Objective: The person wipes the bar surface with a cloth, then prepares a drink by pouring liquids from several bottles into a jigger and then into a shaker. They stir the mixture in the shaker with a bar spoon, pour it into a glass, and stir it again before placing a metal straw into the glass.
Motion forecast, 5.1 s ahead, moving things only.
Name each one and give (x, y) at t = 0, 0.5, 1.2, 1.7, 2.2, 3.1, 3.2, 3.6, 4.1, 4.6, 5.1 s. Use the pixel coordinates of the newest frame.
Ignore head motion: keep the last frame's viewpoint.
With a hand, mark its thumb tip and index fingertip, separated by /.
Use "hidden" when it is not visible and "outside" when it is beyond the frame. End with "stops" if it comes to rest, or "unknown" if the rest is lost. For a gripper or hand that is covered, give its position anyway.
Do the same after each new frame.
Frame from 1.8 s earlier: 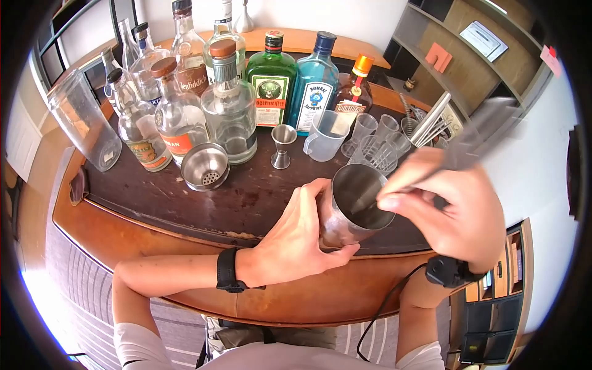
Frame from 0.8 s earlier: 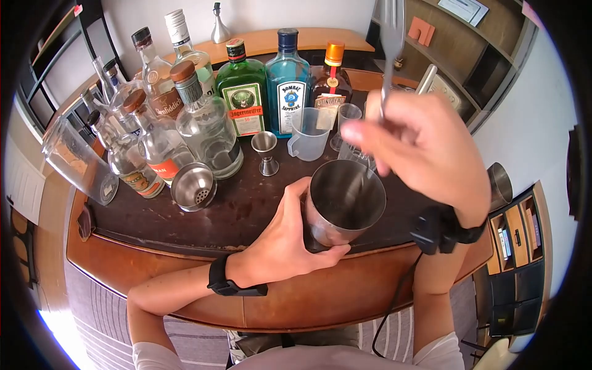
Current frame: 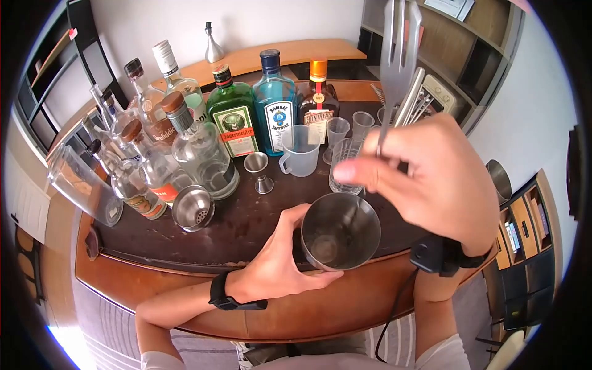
steel shaker tin: (338, 233) (340, 240) (351, 265) (350, 272) (351, 273) (343, 243) (342, 238) (339, 238) (336, 230) (333, 233) (335, 228)
twisted bar spoon with fork end: (377, 157) (394, 194) (400, 206) (432, 224) (433, 223) (365, 190) (359, 163) (349, 182) (373, 162) (354, 186) (345, 158)
left hand: (337, 276)/(317, 203) (340, 276)/(317, 211) (339, 292)/(331, 227) (337, 295)/(335, 233) (338, 296)/(334, 233) (337, 284)/(316, 207) (338, 282)/(315, 207) (337, 278)/(313, 204) (338, 276)/(314, 201) stops
right hand: (342, 189)/(365, 189) (364, 219)/(377, 218) (369, 233)/(371, 227) (441, 260)/(428, 231) (448, 272)/(430, 235) (336, 206)/(346, 225) (341, 178)/(342, 192) (314, 202)/(326, 213) (322, 184)/(329, 186) (338, 221)/(337, 215) (331, 175)/(345, 176)

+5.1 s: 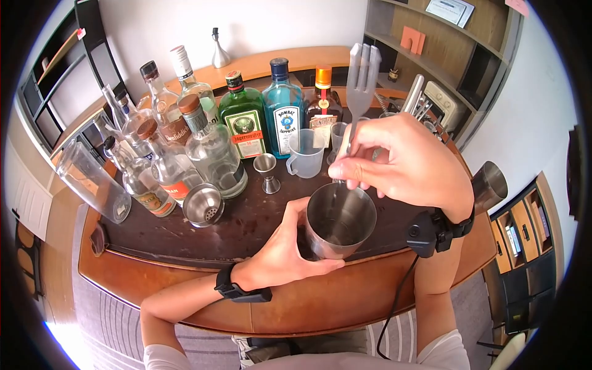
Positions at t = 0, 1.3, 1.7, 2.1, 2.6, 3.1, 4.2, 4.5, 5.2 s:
twisted bar spoon with fork end: (348, 155) (366, 136) (356, 141) (369, 140) (389, 143) (382, 165) (411, 133) (402, 131) (394, 144)
right hand: (335, 169)/(347, 171) (341, 141)/(348, 157) (343, 152)/(347, 169) (352, 129)/(354, 150) (376, 136)/(380, 156) (355, 180)/(373, 197) (457, 72)/(433, 98) (437, 80)/(416, 102) (385, 132)/(387, 157)

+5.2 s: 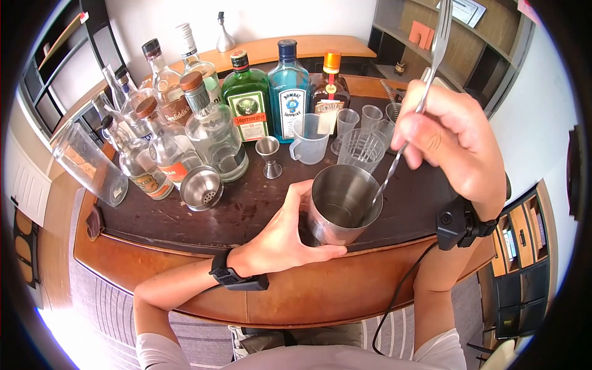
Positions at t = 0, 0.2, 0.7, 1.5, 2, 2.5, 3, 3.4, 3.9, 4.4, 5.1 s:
twisted bar spoon with fork end: (412, 128) (368, 146) (396, 142) (389, 123) (394, 131) (405, 135) (390, 154) (398, 136) (405, 140) (410, 112) (361, 137)
right hand: (404, 114)/(403, 142) (354, 151)/(352, 177) (366, 148)/(384, 173) (384, 102)/(384, 128) (380, 105)/(381, 138) (378, 113)/(388, 155) (360, 150)/(376, 178) (375, 115)/(383, 150) (375, 118)/(385, 156) (451, 34)/(439, 70) (343, 138)/(344, 164)

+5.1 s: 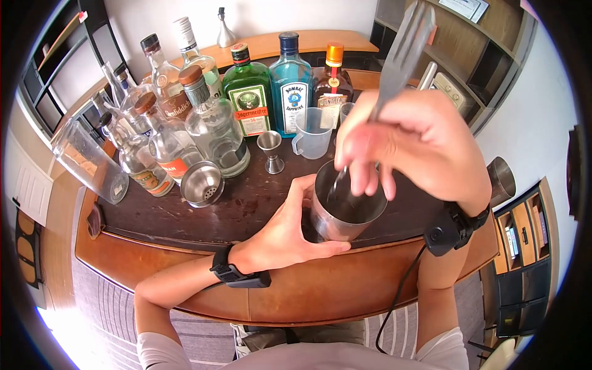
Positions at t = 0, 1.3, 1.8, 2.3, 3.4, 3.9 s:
twisted bar spoon with fork end: (367, 129) (389, 157) (375, 119) (387, 106) (394, 146) (404, 102)
right hand: (349, 131)/(350, 158) (357, 161)/(370, 182) (354, 124)/(356, 150) (389, 72)/(381, 104) (377, 119)/(376, 156) (408, 43)/(405, 80)

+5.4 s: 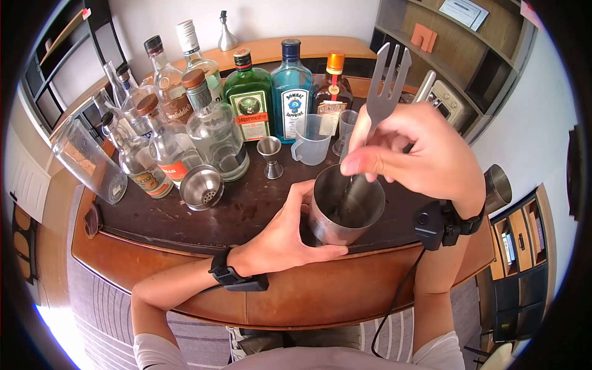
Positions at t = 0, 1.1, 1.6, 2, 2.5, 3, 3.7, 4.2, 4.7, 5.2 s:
twisted bar spoon with fork end: (367, 141) (395, 124) (374, 180) (383, 170) (393, 165) (381, 136) (387, 157) (379, 138) (398, 109) (384, 116)
right hand: (347, 163)/(357, 164) (372, 138)/(374, 152) (351, 215)/(354, 219) (349, 194)/(370, 204) (362, 187)/(366, 202) (362, 142)/(358, 172) (356, 153)/(359, 183) (368, 147)/(361, 169) (407, 79)/(397, 93) (366, 112)/(359, 136)

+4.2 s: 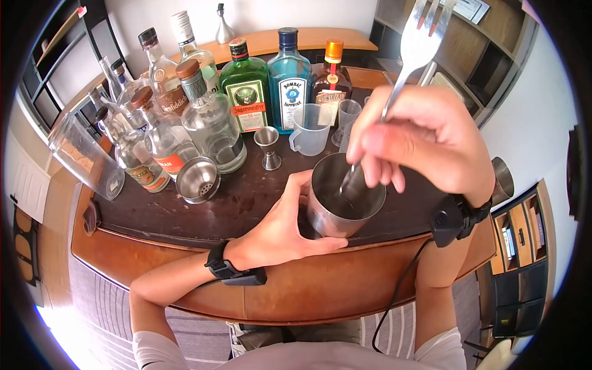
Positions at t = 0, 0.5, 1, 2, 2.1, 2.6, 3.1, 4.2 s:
twisted bar spoon with fork end: (380, 123) (399, 94) (385, 100) (403, 99) (405, 100) (425, 98) (408, 95) (387, 108)
right hand: (368, 132)/(361, 157) (409, 62)/(398, 78) (365, 96)/(359, 122) (406, 62)/(402, 84) (407, 64)/(405, 87) (445, 46)/(437, 72) (412, 54)/(411, 73) (367, 111)/(377, 126)

